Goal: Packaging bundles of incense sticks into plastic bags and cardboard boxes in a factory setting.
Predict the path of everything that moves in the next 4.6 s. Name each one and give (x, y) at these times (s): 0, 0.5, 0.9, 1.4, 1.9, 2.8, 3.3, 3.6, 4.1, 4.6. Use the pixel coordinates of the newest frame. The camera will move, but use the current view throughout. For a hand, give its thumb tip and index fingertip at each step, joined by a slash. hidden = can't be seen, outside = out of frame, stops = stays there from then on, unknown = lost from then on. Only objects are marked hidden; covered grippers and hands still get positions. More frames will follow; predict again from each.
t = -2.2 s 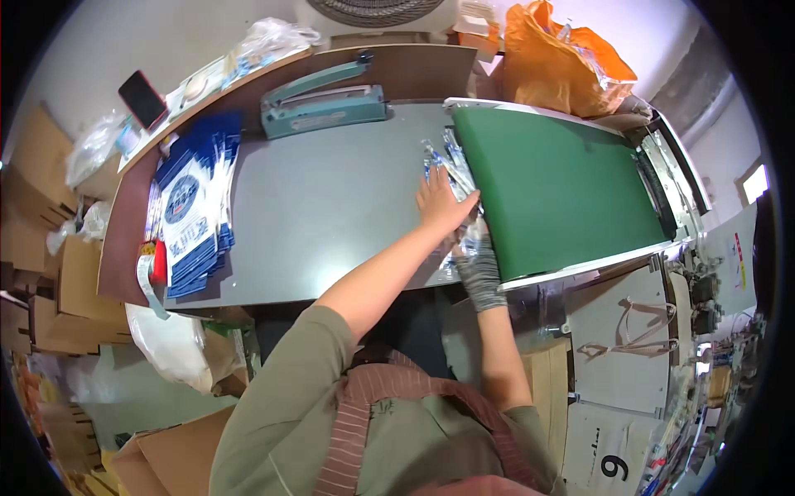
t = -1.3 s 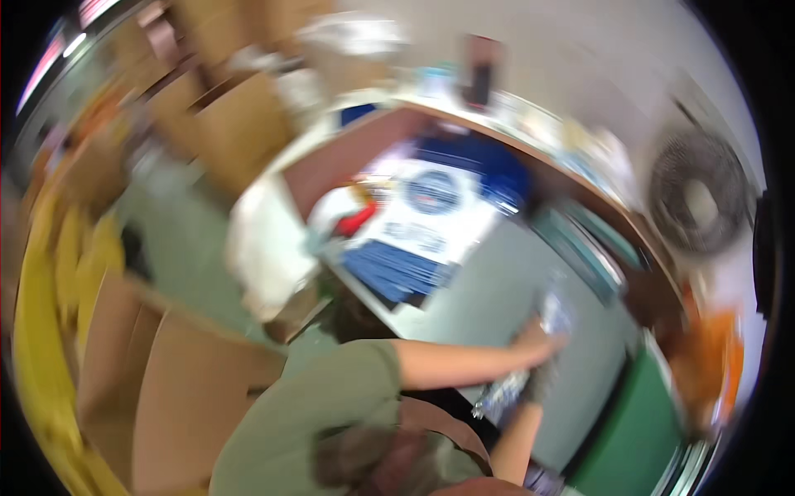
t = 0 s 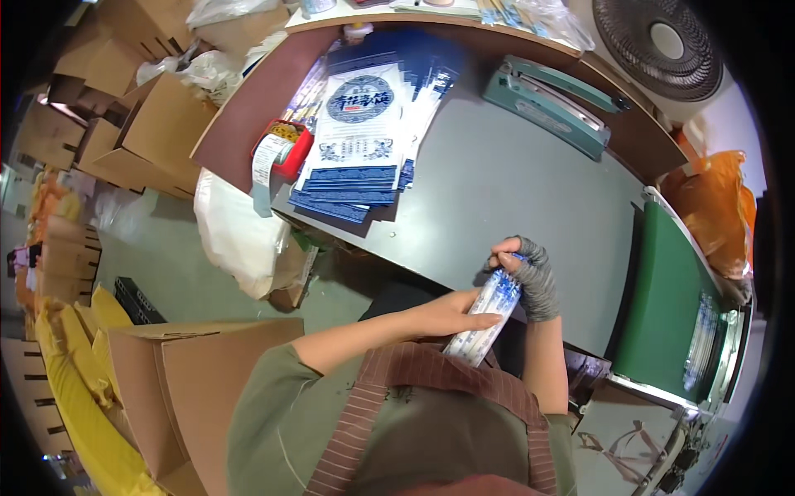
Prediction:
bundle of wrapped sticks: (487, 312) (476, 300) (485, 311) (515, 342) (502, 327) (512, 332) (485, 325) (474, 329) (480, 261) hidden
blue and white printed bag: (358, 119) (359, 115) (371, 104) (471, 198) (488, 218) (467, 210) (461, 209) (486, 230) (488, 216) (576, 169)
left hand: (498, 319)/(498, 310) (333, 179)/(347, 162) (385, 137)/(376, 134) (525, 252)/(498, 246) (501, 282)/(510, 261) (500, 267)/(498, 260) (484, 259)/(484, 254) (479, 306)/(489, 300) (434, 287)/(442, 273) (577, 112)/(591, 81)
right hand: (501, 256)/(496, 250) (491, 242)/(486, 244) (508, 253)/(502, 253) (550, 292)/(540, 290) (508, 275)/(502, 263) (552, 288)/(546, 281) (506, 262)/(500, 263) (479, 307)/(484, 295) (498, 304)/(502, 278) (666, 185)/(647, 156)

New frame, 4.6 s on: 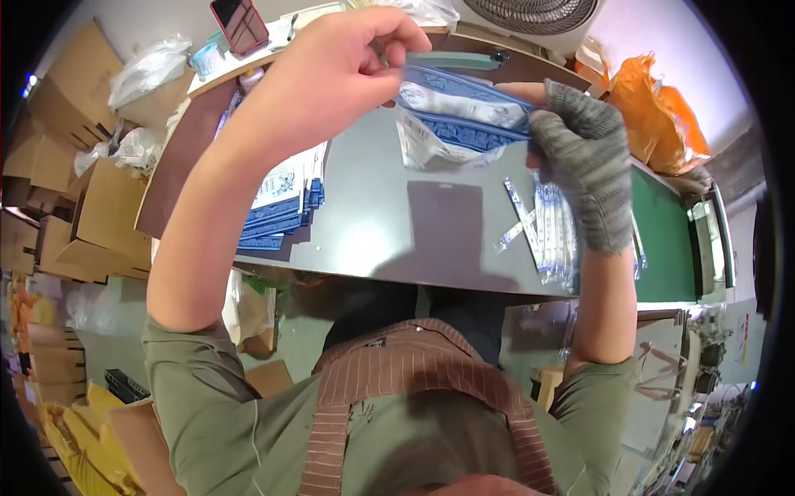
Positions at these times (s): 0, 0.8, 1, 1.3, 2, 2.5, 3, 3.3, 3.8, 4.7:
bundle of wrapped sticks: (554, 229) (554, 229) (544, 205) (542, 204) (523, 118) (505, 196) (386, 282) (364, 273) (376, 301) (481, 302)
blue and white printed bag: (457, 124) (429, 140) (406, 159) stops
blue and white printed bag: (268, 153) (268, 153) (268, 153) (268, 153) (268, 153) (268, 153) (268, 153) (272, 152) (264, 152) (453, 193)
left hand: (406, 70)/(416, 40) (428, 174)/(431, 168) (463, 236)/(470, 211) (554, 204)/(531, 186) (550, 167)/(494, 113) (511, 281)/(519, 256) (267, 218)/(266, 199) (266, 217)/(277, 195) (278, 174)/(268, 174) (462, 248)/(471, 235)
right hand: (529, 93)/(503, 79) (607, 228)/(616, 209) (552, 223)/(570, 206) (542, 214)/(558, 205) (513, 148)/(516, 137) (515, 207)/(558, 150) (432, 227)/(431, 236) (426, 223)/(428, 231) (432, 223)/(435, 228) (468, 247)/(469, 242)

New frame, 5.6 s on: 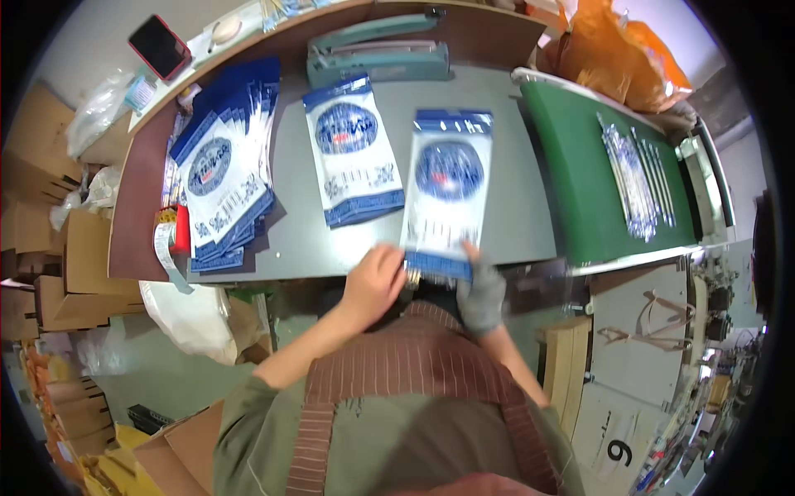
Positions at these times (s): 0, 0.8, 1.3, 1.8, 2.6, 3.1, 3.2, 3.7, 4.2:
bundle of wrapped sticks: (635, 180) (635, 180) (635, 180) (545, 184) (465, 85) (405, 265) (385, 282) (369, 293) (369, 297)
blue and white printed bag: (446, 192) (427, 85) (361, 137) (315, 156) (307, 165) stops
left hand: (401, 265)/(403, 247) (390, 64)/(374, 32) (374, 211)/(374, 189) (377, 195)/(368, 165) (514, 153)/(414, 67) (447, 290)/(458, 273) (408, 280)/(411, 271) (243, 233)/(241, 214) (230, 234)/(231, 215)
right hand: (467, 267)/(466, 239) outside (474, 177)/(477, 154) (570, 176)/(581, 159) (482, 122)/(476, 97) (424, 191)/(441, 145) (403, 222)/(402, 220) (395, 221)/(396, 229) (396, 220)/(396, 230)

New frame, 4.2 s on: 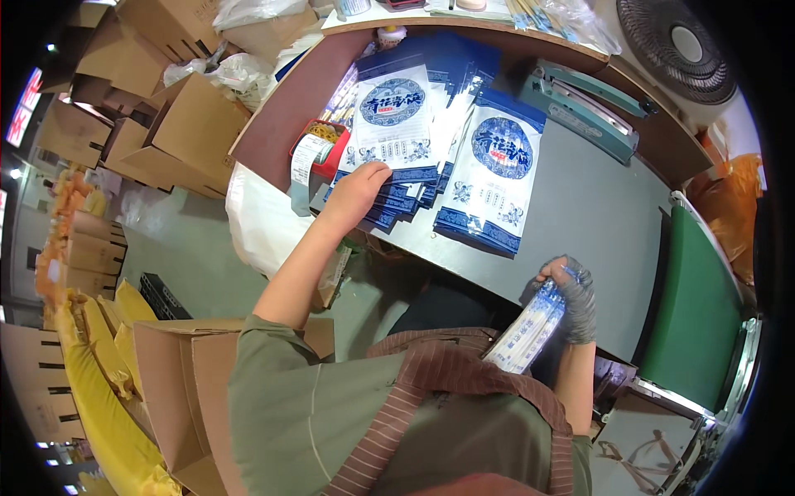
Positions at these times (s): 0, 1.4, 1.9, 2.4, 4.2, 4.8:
bundle of wrapped sticks: (528, 327) (587, 376) (604, 389) (610, 394) (618, 268) hidden
blue and white printed bag: (391, 122) (554, 205) (585, 264) (566, 239) (585, 213) (654, 215)
left hand: (378, 185)/(389, 168) (555, 252)/(553, 253) (553, 308)/(552, 308) (533, 300)/(549, 290) (562, 263)/(574, 254) (678, 180)/(687, 160)
right hand: (556, 268)/(547, 275) (584, 312)/(575, 313) (592, 319)/(581, 319) (603, 331)/(595, 328) (571, 281)/(590, 265) (717, 229)/(710, 211)

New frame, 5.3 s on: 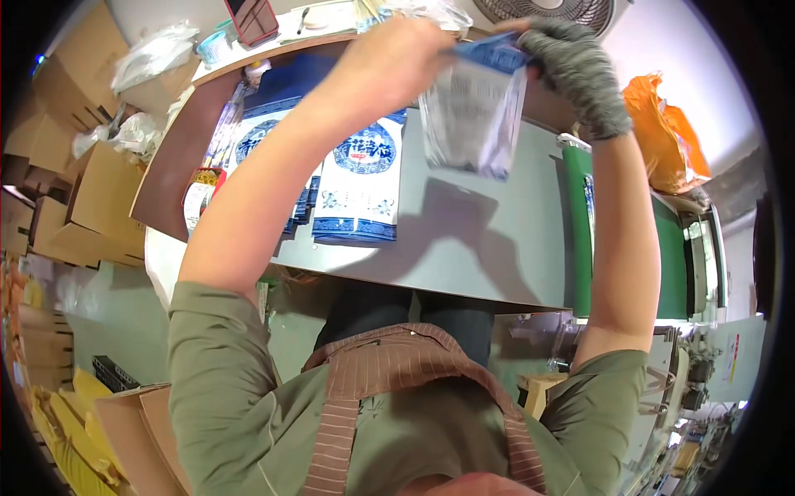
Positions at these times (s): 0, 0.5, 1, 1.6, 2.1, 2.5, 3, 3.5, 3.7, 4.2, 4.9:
bundle of wrapped sticks: (590, 205) (590, 205) (590, 205) (590, 205) (571, 239) (554, 228) (590, 207) (449, 303) (398, 290) (361, 286) (473, 321)
blue and white printed bag: (472, 109) (411, 58) (362, 161) (382, 170) (423, 177) stops
blue and white printed bag: (261, 167) (261, 167) (261, 167) (261, 167) (261, 167) (261, 167) (261, 167) (261, 167) (261, 167) (263, 165) (382, 170)
left hand: (451, 72)/(443, 64) (370, 12)/outside (326, 230)/(337, 211) (375, 219)/(371, 204) (539, 222)/(533, 223) (519, 186)/(520, 192) (504, 225)/(507, 195) (455, 318)/(452, 302) (277, 247)/(282, 219) (254, 208)/(239, 213) (450, 216)/(448, 212)
right hand: (516, 46)/(495, 41) outside (400, 228)/(396, 203) (451, 193)/(454, 190) (583, 250)/(591, 235) (518, 201)/(542, 206) (519, 195)/(550, 157) (463, 258)/(458, 256) (433, 244)/(431, 249) (412, 237)/(412, 242) (477, 265)/(470, 271)

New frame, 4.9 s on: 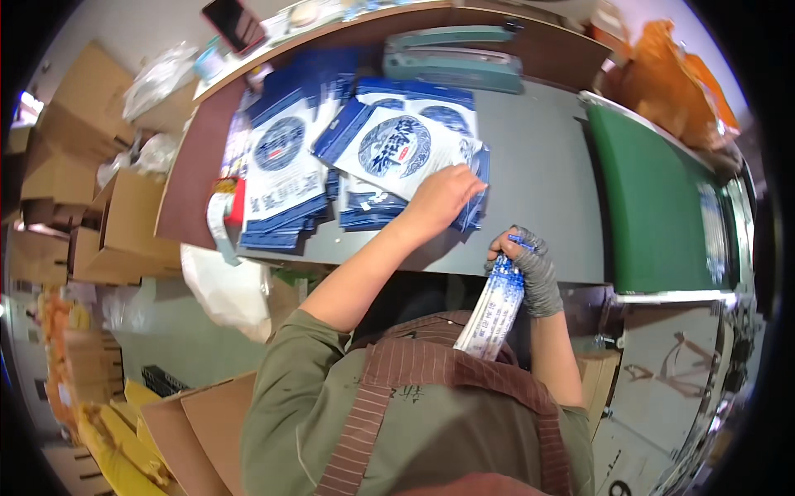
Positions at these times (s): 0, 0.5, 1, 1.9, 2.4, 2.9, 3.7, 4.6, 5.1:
bundle of wrapped sticks: (492, 308) (513, 299) (503, 296) (591, 136) hidden hidden hidden hidden hidden
blue and white printed bag: (397, 151) (536, 183) (514, 175) (567, 146) (503, 143) (430, 91) (414, 170) (400, 310) (163, 459)
left hand: (475, 191)/(473, 187) (489, 243)/(499, 219) (498, 235)/(501, 209) (547, 90)/(547, 83) (528, 47)/(527, 52) (445, 39)/(448, 44) (394, 159)/(381, 154) (382, 322)/(398, 302) (147, 471)/(153, 447)
right hand: (506, 241)/(501, 248) (519, 240)/(513, 238) (506, 238)/(507, 232) (622, 122)/(612, 99) (580, 63)/(573, 38) (492, 71)/(494, 65) (418, 143)/(452, 129) (432, 312)/(428, 286) (147, 450)/(154, 434)

